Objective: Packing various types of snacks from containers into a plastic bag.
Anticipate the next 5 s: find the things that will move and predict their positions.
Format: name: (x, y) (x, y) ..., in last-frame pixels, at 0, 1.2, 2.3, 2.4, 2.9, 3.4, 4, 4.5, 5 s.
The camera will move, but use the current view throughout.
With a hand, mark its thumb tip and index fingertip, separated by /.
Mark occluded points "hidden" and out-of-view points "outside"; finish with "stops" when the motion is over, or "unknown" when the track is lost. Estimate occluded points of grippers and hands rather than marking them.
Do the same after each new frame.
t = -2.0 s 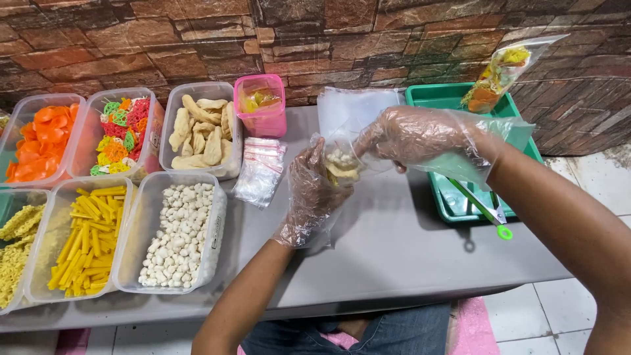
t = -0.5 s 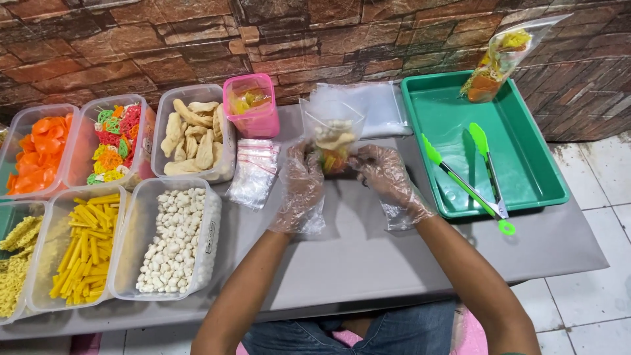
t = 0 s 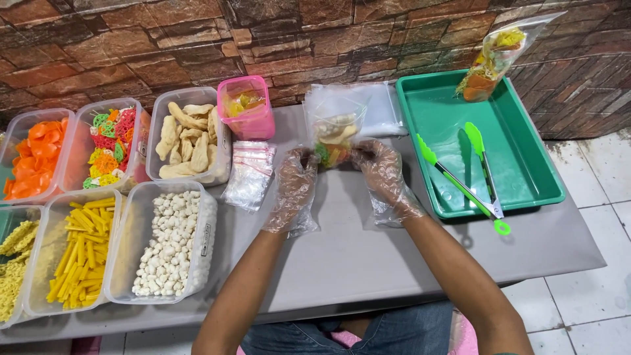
left hand: (310, 161)/(310, 148) (270, 113)/(262, 118) (262, 113)/(252, 108) (261, 114)/(253, 112) (246, 106)/(242, 90) (232, 94)/(226, 96) (231, 121)/(228, 109) (241, 117)/(238, 84) (230, 102)/(239, 94)

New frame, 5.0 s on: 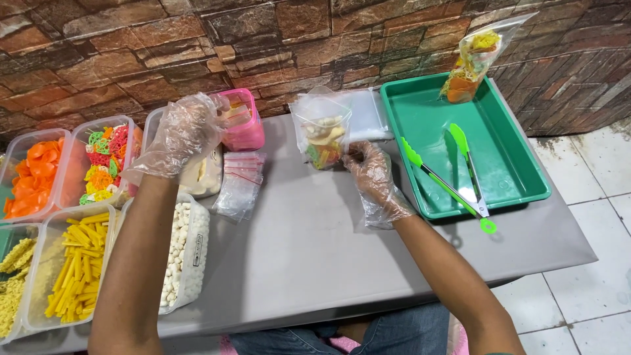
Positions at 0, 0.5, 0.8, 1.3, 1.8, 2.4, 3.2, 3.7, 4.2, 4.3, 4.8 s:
small yellow seasoning sachet: hidden hidden hidden hidden hidden (236, 110) (235, 114) (226, 91) (289, 168) (302, 176) (320, 185)
left hand: (217, 115)/(226, 107) (222, 122)/(227, 112) (223, 128)/(225, 116) (231, 125)/(227, 109) (238, 132)/(231, 114) (238, 121)/(227, 121) (230, 104)/(221, 104) (193, 61)/(199, 63) (271, 153)/(278, 162) (288, 157)/(282, 162) (334, 188)/(316, 166)
right hand: (343, 155)/(345, 147) (341, 155)/(343, 147) (343, 154)/(344, 147) (343, 155)/(344, 147) (343, 155)/(344, 147) (342, 154)/(343, 147) (341, 154)/(342, 148) (346, 156)/(344, 147) (347, 156)/(355, 150) (327, 176)/(333, 162) (330, 171)/(332, 168)

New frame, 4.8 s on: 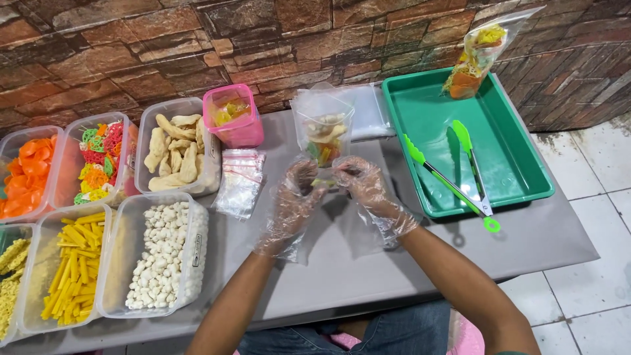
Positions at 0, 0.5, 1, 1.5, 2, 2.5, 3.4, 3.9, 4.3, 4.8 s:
left hand: (339, 185)/(320, 161) (329, 184)/(318, 161) (330, 179)/(321, 164) (334, 179)/(331, 168) (316, 177)/(315, 171) (321, 184)/(327, 172) (328, 184)/(321, 171) (330, 187)/(326, 179) (322, 199)/(320, 182) (334, 188)/(322, 179)
right hand: (333, 167)/(336, 164) (336, 169)/(341, 165) (336, 171)/(339, 167) (333, 174)/(334, 170) (322, 179)/(325, 171) (329, 180)/(328, 175) (336, 175)/(329, 164) (327, 186)/(325, 182) (325, 185)/(325, 180) (320, 187)/(319, 177)

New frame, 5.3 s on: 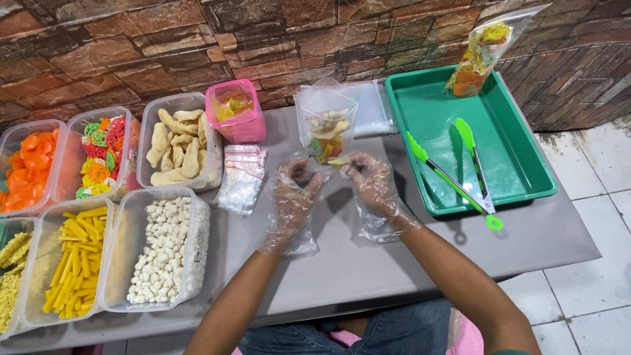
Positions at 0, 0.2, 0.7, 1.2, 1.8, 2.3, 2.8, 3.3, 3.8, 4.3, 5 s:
clear plastic bag of mixed snacks: (328, 129) (328, 129) (309, 137) (322, 153) (330, 162) (333, 162) (332, 162) (332, 166) (331, 168) (328, 168) (297, 149)
small yellow seasoning sachet: (336, 163) (345, 157) (344, 180) (386, 142) (354, 145) (337, 158) (338, 155) (336, 161) (328, 166) (327, 170) (298, 157)
left hand: (325, 174)/(305, 161) (334, 162)/(289, 136) (343, 167)/(291, 118) (318, 177)/(298, 153) (328, 187)/(315, 133) (329, 181)/(319, 136) (326, 182)/(315, 137) (328, 179)/(317, 141) (328, 176)/(323, 146) (324, 179)/(316, 148) (326, 163)/(265, 127)
right hand: (344, 166)/(346, 159) (347, 160)/(354, 155) (329, 176)/(332, 168) (393, 142)/(399, 136) (369, 144)/(364, 136) (355, 154)/(349, 154) (353, 150)/(354, 143) (370, 160)/(360, 165) (372, 169)/(357, 182) (371, 171)/(350, 180) (353, 150)/(346, 132)

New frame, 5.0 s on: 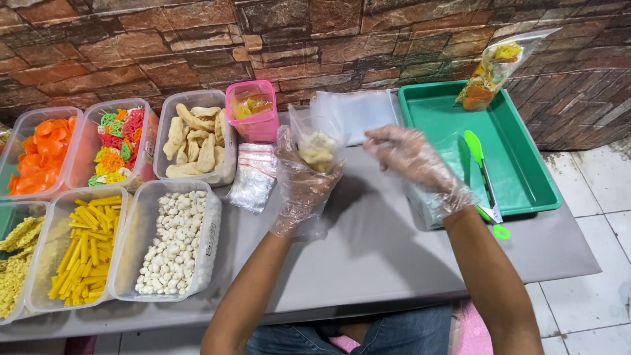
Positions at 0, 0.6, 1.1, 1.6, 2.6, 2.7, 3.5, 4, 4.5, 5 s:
clear plastic bag of mixed snacks: (317, 147) (344, 136) stops
small orange-brown sauce sachet: hidden hidden hidden hidden hidden hidden hidden hidden (258, 104) (258, 74)
left hand: (343, 162)/(288, 124) (333, 155)/(314, 138) (312, 149)/(306, 146) (246, 106)/(245, 97) (250, 105)/(241, 109) (247, 101)/(243, 109) (260, 133)/(252, 122) (253, 119)/(256, 112) (254, 88)/(254, 85) (243, 45)/(250, 41)
right hand: (371, 151)/(364, 134) (362, 148)/(361, 143) (364, 148)/(364, 147) stops

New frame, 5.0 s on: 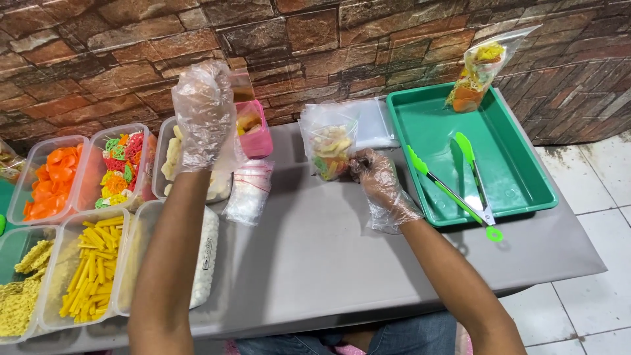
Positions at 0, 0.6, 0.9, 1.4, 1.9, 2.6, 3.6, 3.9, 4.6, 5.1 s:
small orange-brown sauce sachet: (240, 94) (282, 155) (308, 190) (326, 197) (327, 195) (326, 192) (327, 201) (330, 198) (329, 197) (320, 192)
left hand: (223, 69)/(230, 65) (265, 149)/(254, 146) (297, 175)/(295, 177) (317, 184)/(323, 184) (320, 189)/(318, 186) (333, 192)/(327, 180) (337, 182)/(333, 178) (314, 179)/(327, 181) (330, 197)/(327, 183) (314, 187)/(313, 182)
right hand: (349, 157)/(349, 159) (366, 155)/(362, 148) (365, 160)/(361, 162) (323, 182)/(325, 177) (323, 185)/(323, 178) (326, 185)/(328, 179) (324, 194)/(326, 183) (333, 191)/(333, 188) (330, 191)/(329, 184) (319, 194)/(320, 181)

